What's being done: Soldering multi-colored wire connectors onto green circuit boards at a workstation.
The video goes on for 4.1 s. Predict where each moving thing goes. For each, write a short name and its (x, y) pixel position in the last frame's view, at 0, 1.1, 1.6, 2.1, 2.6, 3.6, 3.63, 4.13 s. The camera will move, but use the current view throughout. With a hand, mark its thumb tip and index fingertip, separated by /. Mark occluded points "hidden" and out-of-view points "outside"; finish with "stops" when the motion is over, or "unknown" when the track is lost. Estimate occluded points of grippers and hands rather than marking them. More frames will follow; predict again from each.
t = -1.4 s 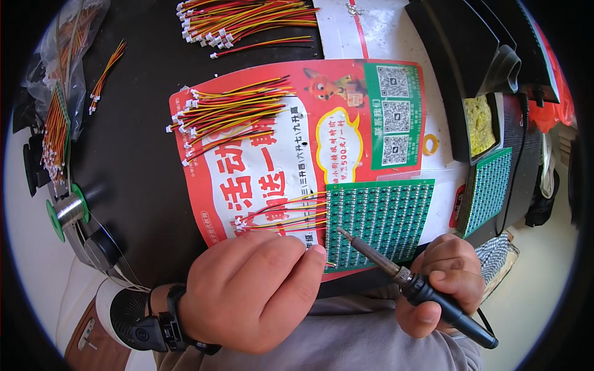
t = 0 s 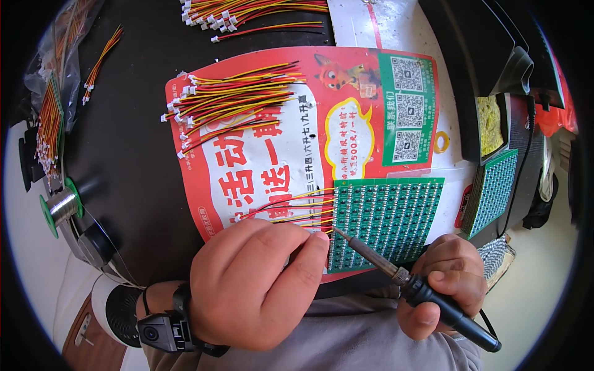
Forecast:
right hand: (388, 321)/(433, 278) (403, 315)/(433, 273) (414, 322)/(439, 280) (408, 321)/(438, 277) (412, 318)/(439, 276) (409, 322)/(436, 281) (411, 324)/(437, 282) (415, 325)/(436, 283)

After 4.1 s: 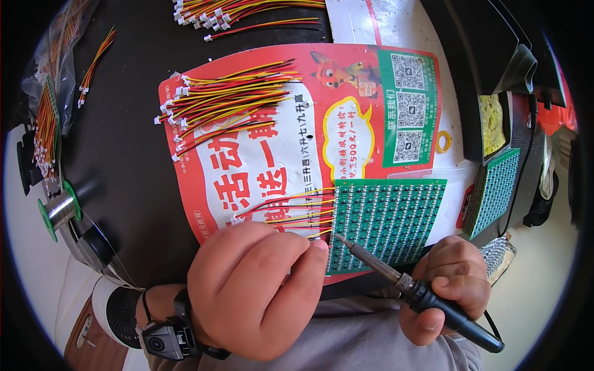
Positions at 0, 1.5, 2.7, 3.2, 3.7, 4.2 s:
black-handled soldering iron: (418, 294) (418, 294) (426, 287) (425, 288) (432, 308) (419, 291)
red-yellow-black wire connector: (304, 237) (306, 235) (286, 226) stops
red-yellow-black wire connector: (221, 129) (221, 129) (235, 152) (228, 229) (297, 322) (316, 287)
left hand: (292, 253)/(321, 244) (294, 251)/(321, 237) (188, 180)/(172, 188) (187, 209)/(199, 196) (265, 297)/(289, 297) (288, 271)/(321, 272)
right hand: (414, 328)/(437, 285) (412, 327)/(438, 281) (418, 313)/(442, 271) (413, 313)/(443, 272) (412, 331)/(447, 293) (395, 308)/(433, 279)

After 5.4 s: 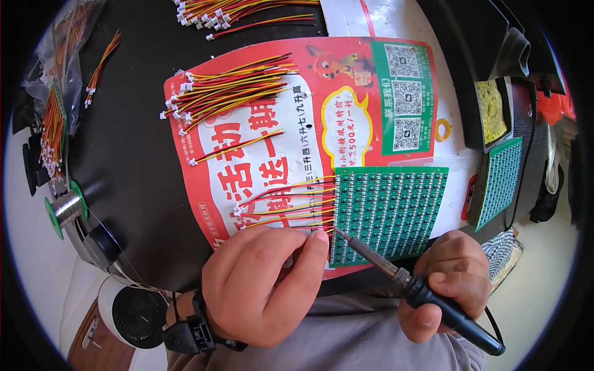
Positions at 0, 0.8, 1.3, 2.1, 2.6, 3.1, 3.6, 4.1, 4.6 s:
black-handled soldering iron: (416, 289) (420, 290) (418, 289) (418, 289) (418, 293) (417, 294) (422, 297) (443, 271) (506, 309)
red-yellow-black wire connector: (302, 229) (303, 229) (306, 231) (307, 232) (306, 234) (307, 234) (307, 234) (319, 225) hidden
left hand: (300, 245)/(323, 236) (300, 246)/(323, 233) (299, 250)/(324, 238) (297, 249)/(326, 236) (295, 252)/(325, 239) (296, 251)/(325, 239) (296, 250)/(325, 238) (325, 244)/(326, 233) (273, 248)/(279, 250)
right hand: (406, 318)/(435, 278) (409, 325)/(438, 277) (410, 319)/(438, 275) (410, 318)/(435, 277) (411, 325)/(436, 284) (406, 325)/(433, 284) (411, 330)/(439, 286) (387, 311)/(454, 304) outside/(458, 324)

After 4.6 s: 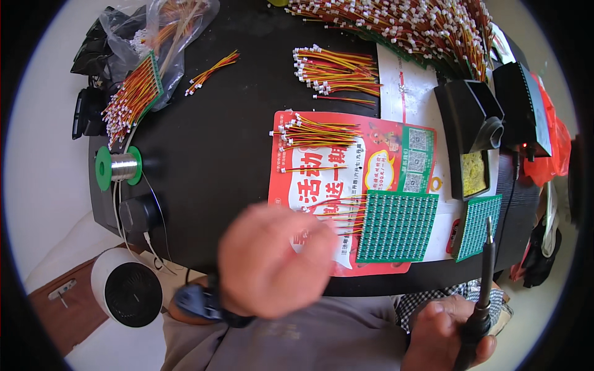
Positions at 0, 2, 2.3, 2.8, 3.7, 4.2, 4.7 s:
black-handled soldering iron: (481, 311) (419, 291) (416, 295) (413, 290) (410, 287) (415, 286) (410, 288)
red-yellow-black wire connector: (313, 169) (335, 261) (337, 250) (339, 240) stops
left hand: (323, 236)/(334, 231) (327, 258)/(354, 253) (326, 256)/(354, 249) (336, 248)/(352, 240) (336, 249)/(353, 241) stops
right hand: outside/(441, 316) (385, 328)/(424, 279) (381, 326)/(419, 284) (386, 310)/(422, 283) (379, 309)/(418, 281) (402, 309)/(428, 280) (386, 307)/(421, 282)

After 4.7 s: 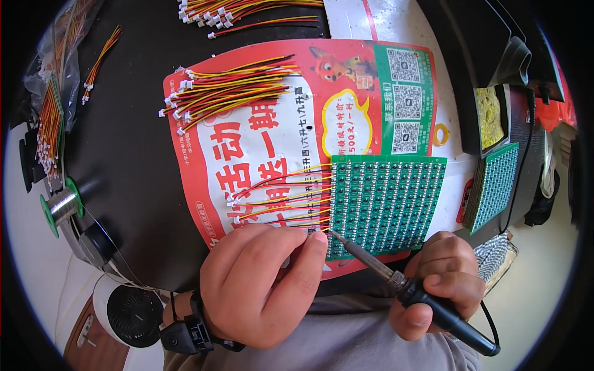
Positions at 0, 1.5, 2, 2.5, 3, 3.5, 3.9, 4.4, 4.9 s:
black-handled soldering iron: (411, 291) (412, 292) (409, 291) (416, 298) (393, 336) (436, 290) (432, 279) (428, 292) (409, 298)
red-yellow-black wire connector: (306, 229) (307, 232) (306, 231) (302, 230) (288, 234) stops
red-yellow-black wire connector: hidden hidden hidden hidden hidden (225, 114) (217, 197) (282, 302) (323, 295)
left hand: (300, 248)/(323, 236) (294, 249)/(321, 236) (296, 247)/(323, 235) (296, 246)/(319, 236) (277, 249)/(287, 248) (185, 136)/(173, 142) (178, 240)/(188, 224) (259, 263)/(290, 270) (310, 273)/(329, 272)
right hand: (380, 321)/(425, 282) (398, 323)/(430, 280) (395, 324)/(430, 280) (401, 337)/(441, 291) (346, 351)/outside (393, 294)/(495, 307) (391, 289)/(474, 283) (381, 320)/(460, 302) (380, 324)/(423, 291)

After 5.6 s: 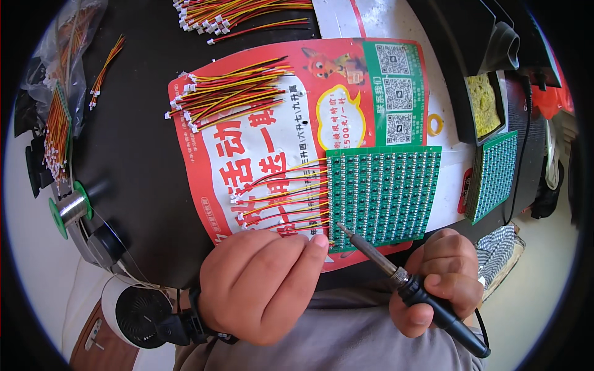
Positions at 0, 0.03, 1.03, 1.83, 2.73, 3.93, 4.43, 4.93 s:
right hand: (385, 319)/(427, 280) (385, 318)/(426, 281) (390, 320)/(422, 279) (395, 318)/(424, 281) (392, 320)/(424, 279) (386, 321)/(419, 279) (398, 325)/(427, 282) (394, 314)/(433, 279)

